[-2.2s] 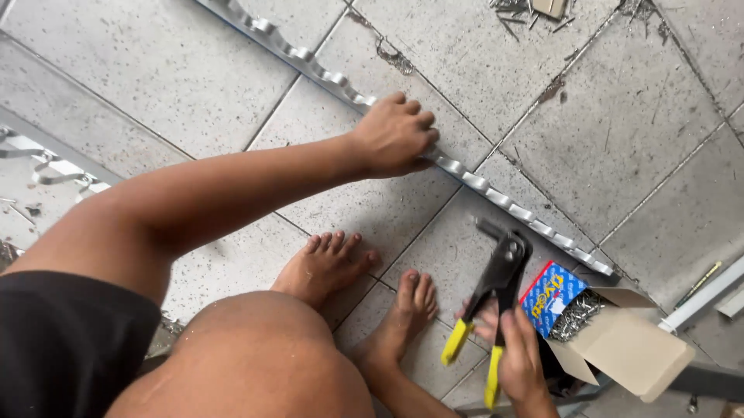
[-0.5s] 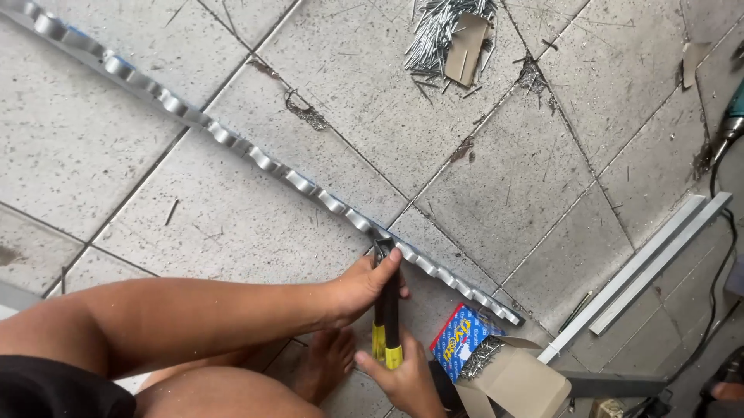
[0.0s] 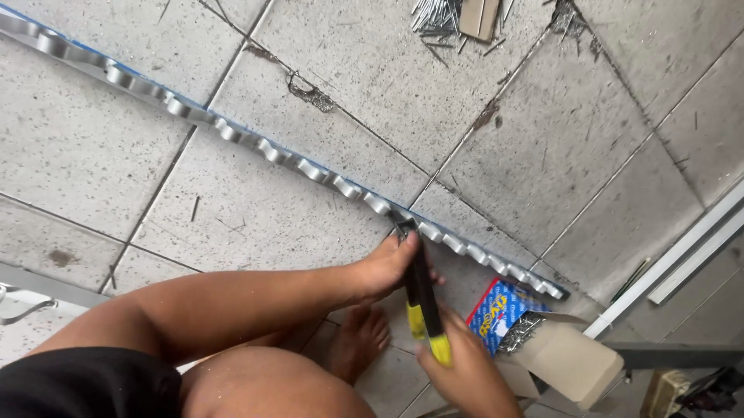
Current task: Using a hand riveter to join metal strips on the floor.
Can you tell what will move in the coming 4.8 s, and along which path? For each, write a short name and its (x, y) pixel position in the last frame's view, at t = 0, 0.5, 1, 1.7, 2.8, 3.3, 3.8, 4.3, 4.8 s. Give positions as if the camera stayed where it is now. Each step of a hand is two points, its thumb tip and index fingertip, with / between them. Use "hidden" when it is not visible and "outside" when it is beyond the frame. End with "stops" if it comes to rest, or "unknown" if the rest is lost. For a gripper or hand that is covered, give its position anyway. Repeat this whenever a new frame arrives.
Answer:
hand riveter with yellow grips: (421, 290) (424, 294) (419, 273) (421, 292) (400, 318) (374, 330) (368, 338) (379, 352) (383, 344)
blind rivet: hidden hidden hidden hidden hidden hidden hidden (427, 315) (418, 299)
left hand: (413, 239)/(423, 272) (424, 259)/(429, 277) (425, 244)/(437, 275) (424, 242)/(433, 280) (385, 352)/(413, 311) (351, 369)/(378, 331) (349, 370)/(367, 335) (348, 363)/(362, 338) (358, 372)/(375, 328)
right hand: (420, 360)/(423, 315) (429, 365)/(432, 319) (399, 308)/(422, 313) (397, 339)/(409, 325) (540, 353)/(542, 348) (529, 331)/(535, 325) (547, 360)/(552, 364) (441, 311)/(441, 303) (425, 310)/(422, 293)

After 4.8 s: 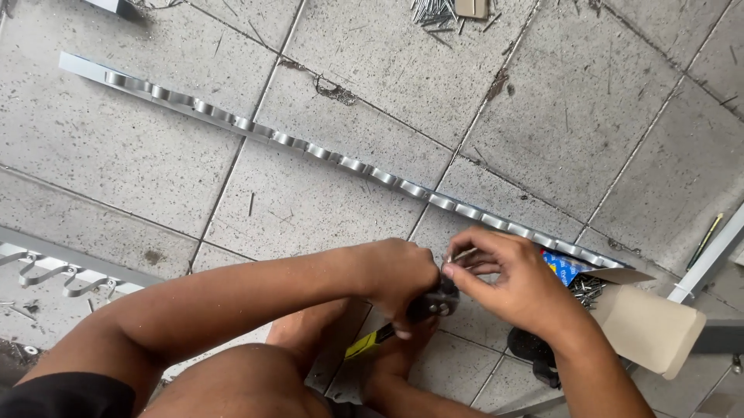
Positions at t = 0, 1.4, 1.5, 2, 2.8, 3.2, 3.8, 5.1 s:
hand riveter with yellow grips: (421, 311) (457, 254) (462, 252) (449, 242) (447, 248) (453, 257) (448, 258) (440, 242)
left hand: (398, 336)/(412, 297) (381, 228)/(389, 188) (382, 227)/(390, 188) (432, 234)/(429, 241) (422, 192)/(457, 236) (423, 201)/(456, 238) (426, 203)/(456, 250) (416, 185)/(450, 231)
right hand: (455, 269)/(451, 255) (474, 276)/(457, 302) (480, 270)/(466, 281) (450, 268)/(459, 297) (446, 288)/(458, 285) (465, 328)/(466, 290) (459, 325)/(467, 298) (425, 284)/(446, 274)

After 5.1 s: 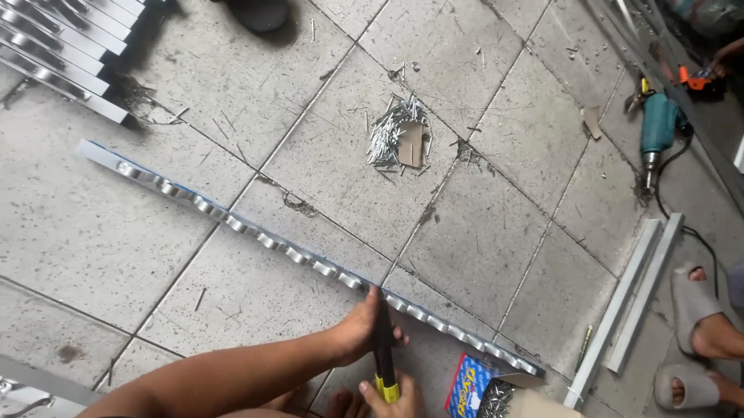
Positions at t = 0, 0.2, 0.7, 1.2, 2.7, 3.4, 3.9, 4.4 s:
hand riveter with yellow grips: (382, 343) (385, 341) (390, 345) (454, 355) (375, 399) (372, 408) (360, 367) (385, 356)
blind rivet: hidden hidden hidden hidden (504, 402) (395, 340) hidden hidden
left hand: (366, 288)/(392, 329) (376, 293)/(401, 337) (390, 296)/(407, 342) (437, 383)/(452, 353) outside/(368, 397) outside/(366, 410) (380, 322)/(373, 334) (381, 307)/(378, 331)
right hand: (367, 390)/(386, 379) (368, 381)/(390, 384) (374, 377)/(387, 392) outside outside/(507, 410) (402, 383)/(396, 328) outside/(344, 386) (387, 414)/outside

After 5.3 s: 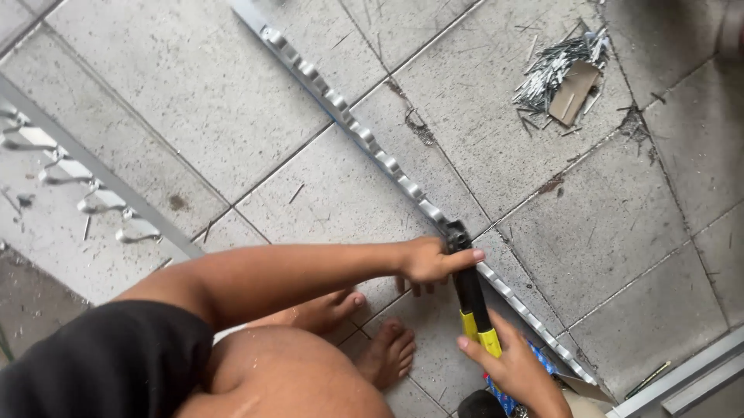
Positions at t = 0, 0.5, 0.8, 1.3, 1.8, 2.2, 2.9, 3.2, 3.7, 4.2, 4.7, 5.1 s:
hand riveter with yellow grips: (468, 290) (456, 278) (460, 294) (454, 275) (457, 293) (456, 286) (457, 285) (462, 286) (622, 336) (422, 357) (438, 336) (428, 353)
left hand: (479, 250)/(446, 283) (472, 265)/(449, 280) (470, 266)/(454, 277) (468, 246)/(458, 274) (469, 249)/(453, 277) (468, 255)/(459, 275) (474, 255)/(457, 282) (482, 258)/(463, 283) (598, 374)/(635, 341) (393, 373)/(418, 355) (410, 359)/(430, 335) (399, 369)/(421, 347)
right hand: (463, 343)/(469, 315) (442, 318)/(451, 319) (470, 363)/(466, 329) (441, 312)/(454, 301) (433, 338)/(447, 330) (443, 337)/(453, 338) (436, 314)/(442, 324) (435, 315)/(444, 324) outside/(512, 384) (531, 400)/(541, 401) outside (524, 359)/(533, 343)

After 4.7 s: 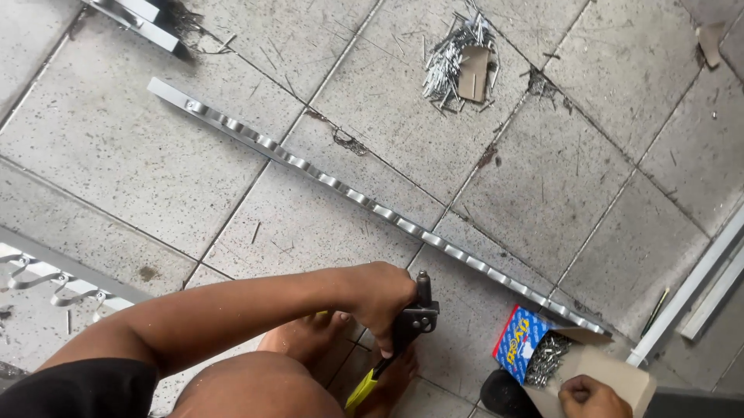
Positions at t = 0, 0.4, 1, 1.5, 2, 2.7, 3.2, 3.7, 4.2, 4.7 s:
hand riveter with yellow grips: (405, 327) (401, 346) (403, 348) (401, 291) (396, 275) (411, 261) (409, 266) (411, 266) (417, 271) (418, 272)
blind rivet: hidden (489, 317) (433, 283) hidden hidden hidden hidden hidden hidden hidden
left hand: (383, 356)/(399, 329) (376, 369)/(394, 344) (381, 364)/(390, 335) (434, 284)/(426, 264) (406, 238)/(402, 254) (412, 233)/(420, 252) (395, 233)/(415, 258) (381, 222)/(407, 251) (389, 226)/(426, 261) (389, 223)/(431, 266)
right hand: (567, 394)/(566, 395) (494, 328)/(496, 311) (435, 297)/(436, 263) (425, 345)/(409, 305) (382, 331)/(394, 322) (413, 298)/(425, 306) (421, 320)/(432, 289) (398, 329)/(415, 300) (439, 335)/(434, 324) (433, 335)/(440, 307)

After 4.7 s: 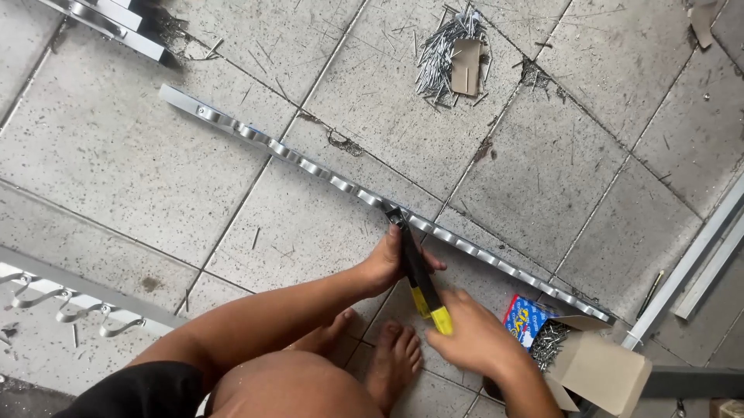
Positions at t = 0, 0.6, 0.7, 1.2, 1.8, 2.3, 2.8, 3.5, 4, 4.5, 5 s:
hand riveter with yellow grips: (418, 273) (412, 254) (412, 254) (508, 270) (423, 344) (420, 344) (415, 343) (409, 340) (399, 279) (398, 260) (418, 253)
blind rivet: hidden hidden hidden hidden hidden (561, 340) (455, 296) (446, 293) hidden hidden hidden
left hand: (388, 226)/(431, 266) (389, 213)/(421, 248) (391, 212)/(421, 247) (500, 303)/(495, 276) (404, 372)/(402, 340) (396, 370)/(401, 337) (390, 367)/(399, 334) (387, 357)/(396, 327) (425, 280)/(413, 277) (408, 228)/(405, 243) (396, 221)/(401, 251)
right hand: (436, 334)/(442, 305) (407, 289)/(419, 296) (410, 287)/(421, 295) (473, 361)/(460, 347) (551, 347)/(556, 340) (580, 351)/(581, 345) (469, 304)/(460, 291) (455, 297)/(437, 286) (462, 330)/(451, 269) (394, 339)/(389, 311) (451, 323)/(474, 287)

